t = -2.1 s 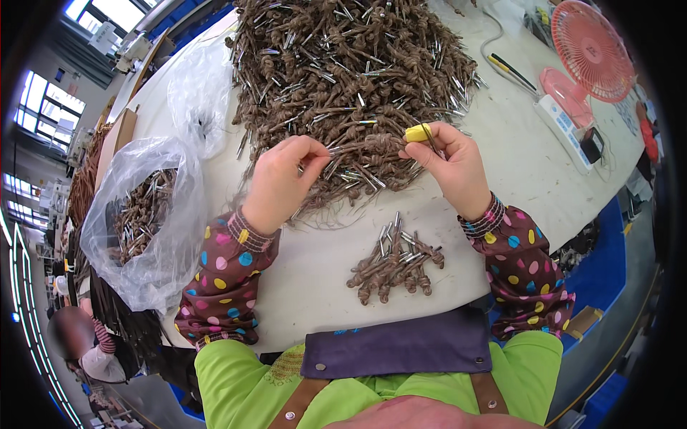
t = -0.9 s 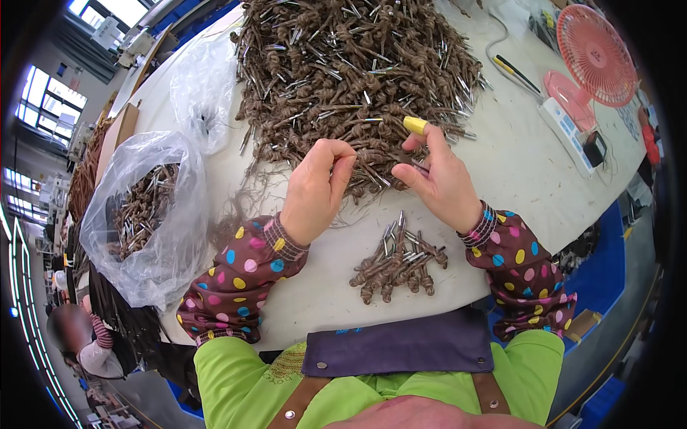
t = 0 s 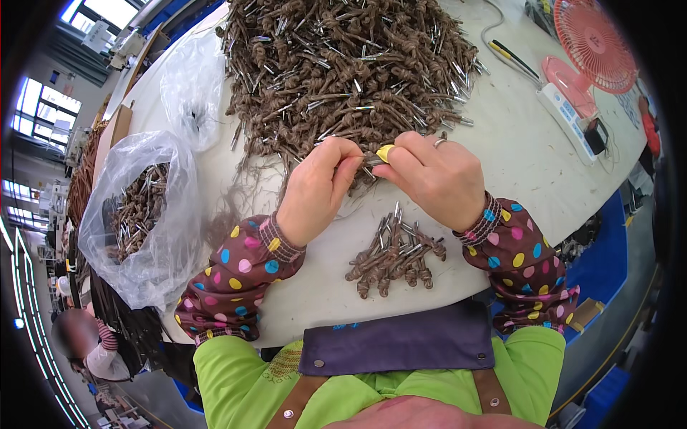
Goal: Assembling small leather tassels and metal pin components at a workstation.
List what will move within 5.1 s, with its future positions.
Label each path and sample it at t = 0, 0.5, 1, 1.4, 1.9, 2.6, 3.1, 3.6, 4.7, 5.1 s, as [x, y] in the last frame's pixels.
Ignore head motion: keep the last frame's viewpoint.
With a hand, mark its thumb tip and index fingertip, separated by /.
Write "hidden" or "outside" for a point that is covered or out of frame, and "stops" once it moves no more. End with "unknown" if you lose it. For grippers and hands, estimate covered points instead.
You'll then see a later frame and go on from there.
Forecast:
small metal thread snips: [376, 160] [406, 158] [407, 154] [405, 158] [398, 154] [384, 172] [403, 161] [392, 179] [401, 162] [400, 162]
brown knotted tassel with metal tips: [365, 163] [367, 161] [370, 149] [370, 154] [374, 179] [377, 188] [369, 158] [369, 177] [369, 191] [377, 181]
left hand: [355, 161]/[353, 156] [348, 154]/[346, 154] [365, 172]/[354, 132] [344, 159]/[352, 148] [350, 162]/[351, 158] [354, 174]/[361, 169] [337, 155]/[344, 135] [356, 183]/[372, 160] [362, 184]/[366, 181] [366, 192]/[365, 182]
right hand: [386, 170]/[403, 162] [383, 169]/[397, 144] [386, 159]/[395, 156] [383, 162]/[387, 165] [385, 164]/[401, 149] [383, 181]/[399, 166] [384, 172]/[392, 166] [388, 185]/[396, 169] [380, 176]/[382, 140] [379, 176]/[381, 142]

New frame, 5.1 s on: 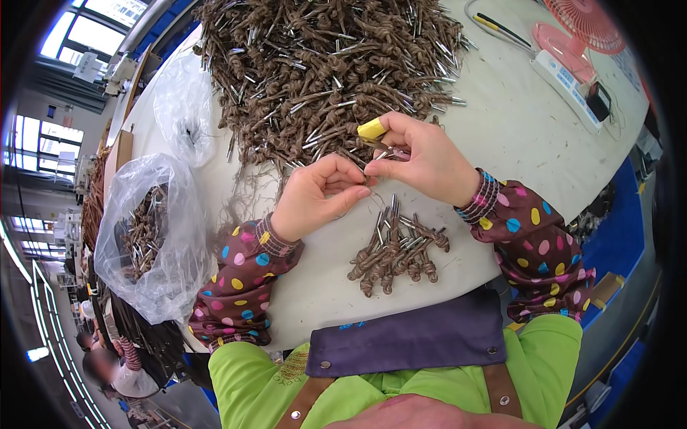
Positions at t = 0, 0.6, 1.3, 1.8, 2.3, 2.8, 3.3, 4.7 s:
small metal thread snips: [392, 152] [391, 146] [389, 142] [386, 156] [398, 154] [375, 174] [386, 172] [389, 162]
brown knotted tassel with metal tips: [370, 175] [366, 161] [364, 166] [360, 194] [342, 171] [343, 170] [351, 182] [358, 181]
left hand: [360, 188]/[359, 177] [354, 177]/[353, 168] [351, 173]/[349, 168] [360, 193]/[352, 186] [337, 165]/[329, 164] [346, 174]/[334, 167] [344, 171]/[335, 166] [339, 168]/[340, 189]
right hand: [371, 170]/[370, 134] [371, 159]/[373, 151] [368, 152]/[371, 157] [368, 178]/[370, 174] [375, 158]/[384, 148] [365, 185]/[380, 171] [366, 184]/[382, 168] [375, 172]/[366, 139]

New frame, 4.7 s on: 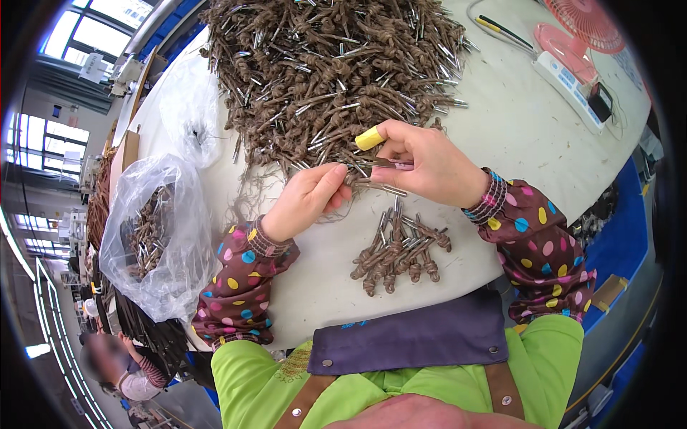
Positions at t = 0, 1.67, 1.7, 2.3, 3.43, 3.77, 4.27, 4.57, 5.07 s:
small metal thread snips: [393, 164] [402, 137] [402, 137] [390, 149] [387, 181] [398, 149] [388, 229] [397, 177] [413, 146]
brown knotted tassel with metal tips: [363, 182] [380, 175] [380, 174] [363, 188] [364, 173] [360, 177] [374, 250] [373, 253] hidden
brown knotted tassel with metal tips: hidden hidden hidden hidden hidden hidden hidden [344, 179] [357, 152]
left hand: [344, 170]/[345, 191] [355, 193]/[364, 167] [355, 192]/[363, 169] [355, 182]/[356, 183] [351, 176]/[348, 173] [350, 175]/[348, 172] [325, 185]/[319, 174] [347, 194]/[336, 179] [327, 164]/[324, 148]
right hand: [379, 174]/[371, 142] [381, 156]/[381, 160] [381, 157]/[381, 162] [372, 168]/[363, 162] [371, 191]/[385, 177] [377, 169]/[385, 146] [386, 236]/[385, 220] [386, 197]/[388, 184] [384, 153]/[374, 128]

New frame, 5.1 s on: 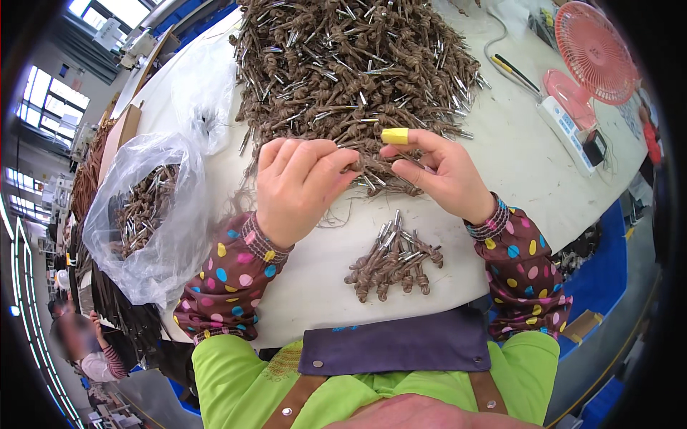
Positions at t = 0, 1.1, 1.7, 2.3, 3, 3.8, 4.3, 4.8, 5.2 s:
small metal thread snips: [423, 165] [420, 169] [384, 167] [407, 166] [408, 163] [408, 154] [399, 162] [398, 173] [391, 177]
brown knotted tassel with metal tips: [372, 163] [379, 166] [376, 173] [372, 162] [376, 151] [380, 158] [376, 173] [386, 190] [387, 194]
left hand: [343, 170]/[345, 153] [357, 163]/[355, 161] [365, 167]/[366, 160] [351, 151]/[354, 148] [363, 160]/[357, 137] [367, 167]/[361, 140] [351, 160]/[354, 154] [361, 172]/[363, 166] [364, 180]/[370, 174]
right hand: [396, 168]/[390, 144] [393, 170]/[398, 152] [392, 178]/[403, 167] [386, 179]/[393, 161] [390, 171]/[397, 153] [390, 163]/[389, 160] [386, 174]/[382, 177] [388, 183]/[408, 168] [388, 187]/[407, 175]

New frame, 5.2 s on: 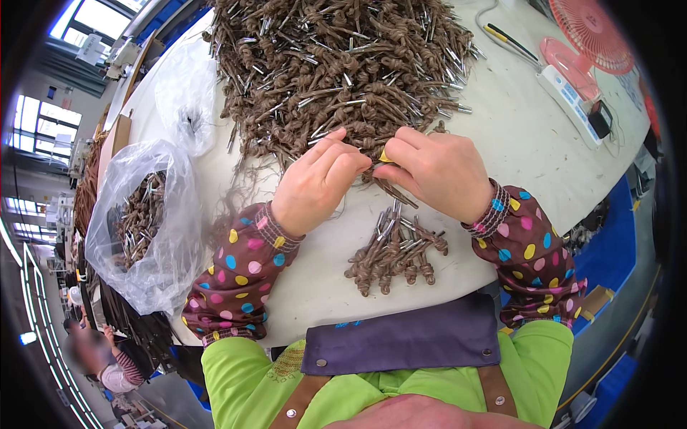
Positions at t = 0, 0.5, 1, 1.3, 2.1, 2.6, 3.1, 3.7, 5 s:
small metal thread snips: [383, 163] [405, 146] [393, 163] [403, 156] [399, 166] [392, 175] [404, 160] [401, 152] [408, 130]
brown knotted tassel with metal tips: [381, 181] [360, 152] [369, 171] [368, 177] [355, 169] [363, 169] [368, 163] [375, 164] [371, 144]
left hand: [355, 168]/[361, 161] [316, 132]/[314, 127] [360, 173]/[360, 165] [357, 175]/[359, 168] [352, 157]/[353, 161] [361, 169]/[357, 168] [365, 175]/[363, 151] [376, 184]/[343, 113] [365, 170]/[338, 108]
right hand: [382, 174]/[401, 159] [388, 162]/[392, 147] [396, 163]/[394, 149] [390, 169]/[392, 151] [382, 172]/[395, 156] [378, 185]/[393, 169] [379, 171]/[392, 156] [388, 161]/[383, 132] [384, 143]/[390, 111]

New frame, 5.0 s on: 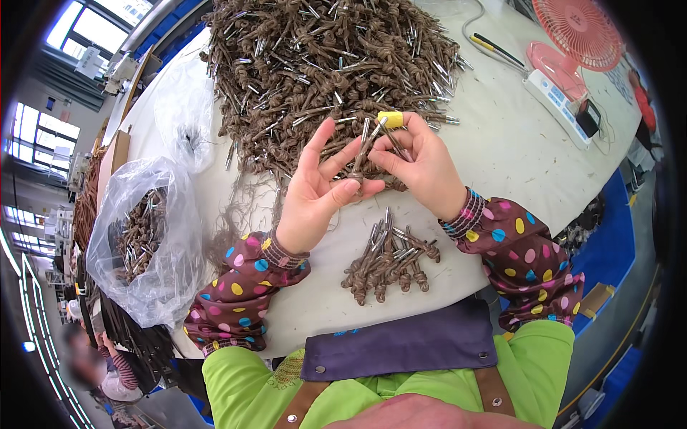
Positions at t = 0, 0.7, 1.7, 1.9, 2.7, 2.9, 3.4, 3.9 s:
small metal thread snips: [396, 144] [398, 140] [389, 153] [388, 159] [385, 181] [385, 181] [390, 165] [385, 167]
brown knotted tassel with metal tips: [361, 159] [374, 158] [366, 186] [353, 170] [358, 172] [357, 173] [352, 182] [360, 174]
left hand: [355, 184]/[328, 125] [363, 193]/[332, 126] [359, 187]/[361, 184] [346, 174]/[348, 174] [348, 181]/[346, 174] [348, 181]/[347, 176] [337, 169]/[346, 163] [349, 177]/[352, 156]
right hand: [373, 157]/[378, 127] [371, 161]/[371, 141] [366, 165]/[364, 141] [382, 145]/[391, 123] [366, 190]/[384, 180] [365, 191]/[384, 181] [373, 178]/[376, 162] [378, 182]/[387, 149]

